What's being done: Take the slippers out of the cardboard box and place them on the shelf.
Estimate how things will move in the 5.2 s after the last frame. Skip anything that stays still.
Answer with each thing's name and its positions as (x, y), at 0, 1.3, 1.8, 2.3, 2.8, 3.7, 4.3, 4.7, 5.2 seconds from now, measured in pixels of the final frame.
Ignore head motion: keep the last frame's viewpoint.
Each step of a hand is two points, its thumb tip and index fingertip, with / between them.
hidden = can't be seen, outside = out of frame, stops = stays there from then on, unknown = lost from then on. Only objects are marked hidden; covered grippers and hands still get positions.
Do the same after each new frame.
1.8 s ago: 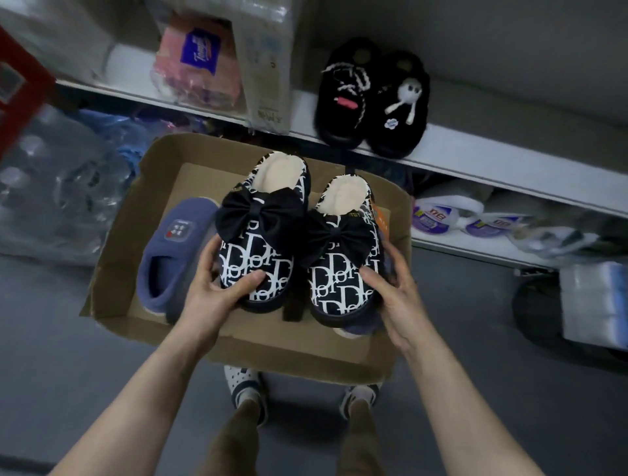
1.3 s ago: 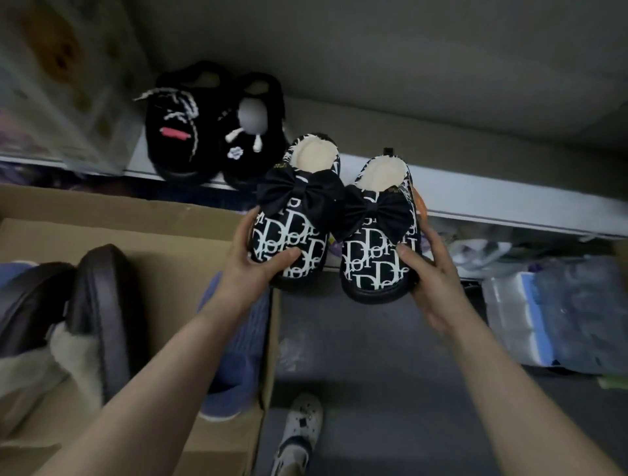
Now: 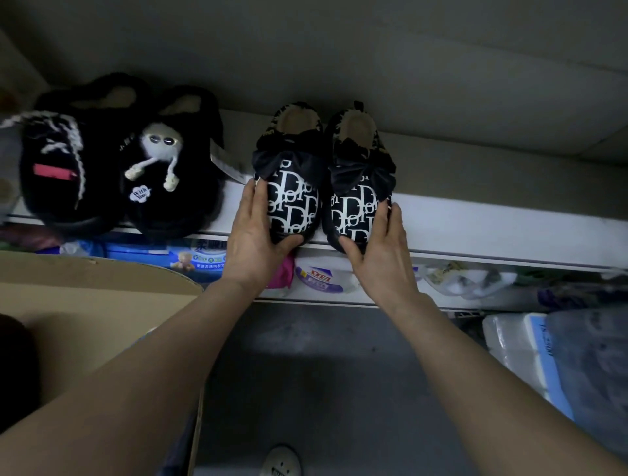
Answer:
blue corduroy slipper: hidden outside outside outside outside outside (128, 474) (406, 376) (458, 233)
blue corduroy slipper: hidden outside outside (65, 434) hidden outside outside (527, 393) (541, 243)
left hand: (297, 235)/(259, 177) outside outside outside outside outside outside (394, 438)/(361, 392) (445, 261)/(421, 236)
right hand: (343, 237)/(387, 202) (106, 439)/(112, 401) (97, 445)/(122, 423) (121, 392)/(156, 375) outside outside outside (523, 383)/(538, 370) (551, 234)/(557, 223)

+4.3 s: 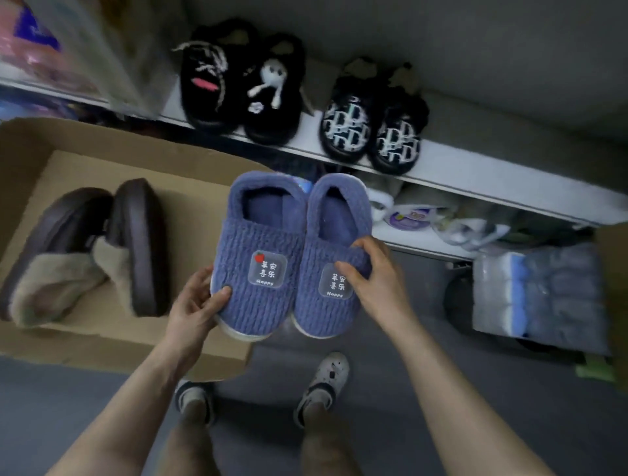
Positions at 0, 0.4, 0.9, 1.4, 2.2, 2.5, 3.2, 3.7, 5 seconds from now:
black-and-white patterned slipper with bow and orange tag: (399, 123) (399, 123) (399, 123) (399, 123) (412, 113) (416, 115) (402, 115) (398, 133) (398, 133)
blue corduroy slipper: (260, 255) (415, 239) (465, 172) (465, 153) (474, 139) stops
blue corduroy slipper: (332, 255) (472, 249) (516, 186) (518, 169) (522, 159) stops
dark brown fur-lined slipper: (57, 255) (57, 255) (57, 255) (57, 255) (57, 255) (57, 255) (57, 255) (57, 255) (89, 219)
dark brown fur-lined slipper: (135, 247) (135, 247) (135, 247) (135, 247) (135, 247) (135, 247) (135, 247) (155, 242) (220, 253)
left hand: (233, 290)/(225, 268) (407, 259)/(390, 242) (455, 187)/(440, 170) (462, 206)/(469, 163) (418, 158)/(422, 141) (383, 155)/(387, 123) (343, 158)/(343, 128) (136, 266)/(123, 237) (93, 227)/(65, 220)
right hand: (339, 266)/(350, 256) (489, 249)/(500, 241) (536, 177)/(542, 169) (500, 197)/(543, 174) (458, 181)/(467, 158) (431, 159)/(443, 136) (391, 149)/(415, 118) (264, 242)/(260, 218) (173, 238)/(169, 209)

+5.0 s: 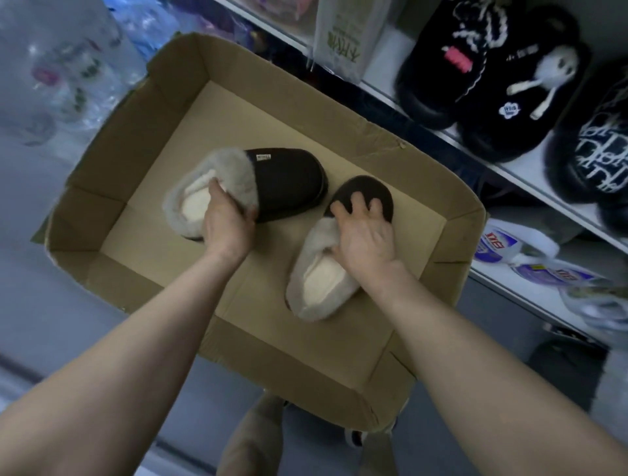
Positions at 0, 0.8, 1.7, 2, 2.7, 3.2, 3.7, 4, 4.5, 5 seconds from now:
dark brown fur-lined slipper: (245, 188) (300, 284) (256, 231) (268, 271) hidden hidden hidden hidden hidden hidden
dark brown fur-lined slipper: (339, 250) (297, 185) (330, 229) (380, 291) hidden hidden hidden hidden hidden hidden
left hand: (255, 203)/(224, 183) (302, 294)/(298, 268) (250, 267)/(224, 228) (253, 310)/(223, 255) unknown
right hand: (336, 242)/(339, 204) (307, 205)/(310, 176) (341, 268)/(359, 239) (393, 329)/(416, 275) unknown

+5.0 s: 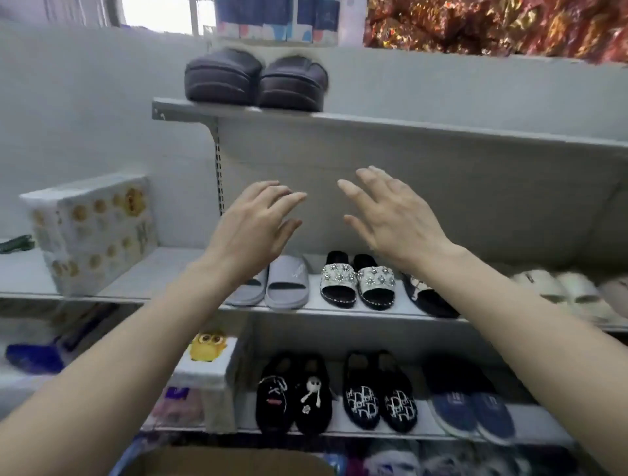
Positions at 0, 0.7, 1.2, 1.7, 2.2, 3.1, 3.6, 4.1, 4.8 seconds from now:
left hand: (296, 218)/(297, 194) (605, 460)/(585, 428) outside outside outside outside outside outside outside
right hand: (349, 215)/(350, 186) outside outside outside outside outside outside outside outside

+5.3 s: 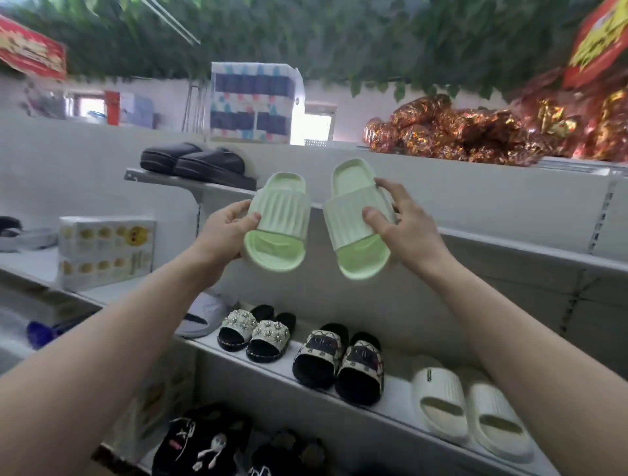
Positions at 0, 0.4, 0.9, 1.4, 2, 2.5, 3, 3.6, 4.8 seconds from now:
pale green slide sandal: (280, 222) (289, 187) (290, 180) (284, 182) stops
pale green slide sandal: (357, 218) (339, 191) (324, 188) (312, 187) stops
left hand: (257, 215)/(269, 205) (275, 170)/(280, 179) (289, 192)/(291, 179) (279, 190)/(281, 191) (279, 272)/(287, 260) outside outside outside outside
right hand: (366, 207)/(373, 178) (347, 176)/(345, 176) (314, 200)/(318, 177) (299, 195)/(304, 178) (322, 292)/(331, 274) outside outside outside outside

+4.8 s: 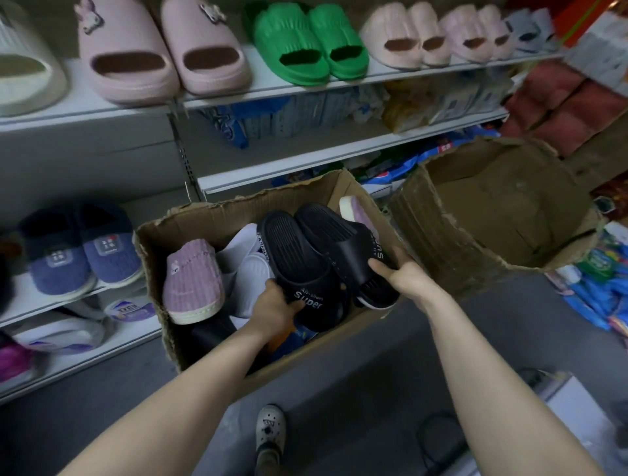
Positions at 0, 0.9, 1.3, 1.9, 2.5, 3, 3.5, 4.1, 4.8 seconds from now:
black "Super" slide sandal: (299, 270) (285, 280) (230, 292) outside hidden hidden hidden hidden hidden
black "Super" slide sandal: (348, 255) (330, 250) (326, 245) outside hidden hidden hidden hidden hidden
left hand: (298, 305)/(277, 286) (273, 302)/(263, 258) (200, 312)/(197, 265) outside unknown
right hand: (367, 258)/(385, 245) (355, 269)/(353, 243) (357, 266)/(361, 228) outside unknown

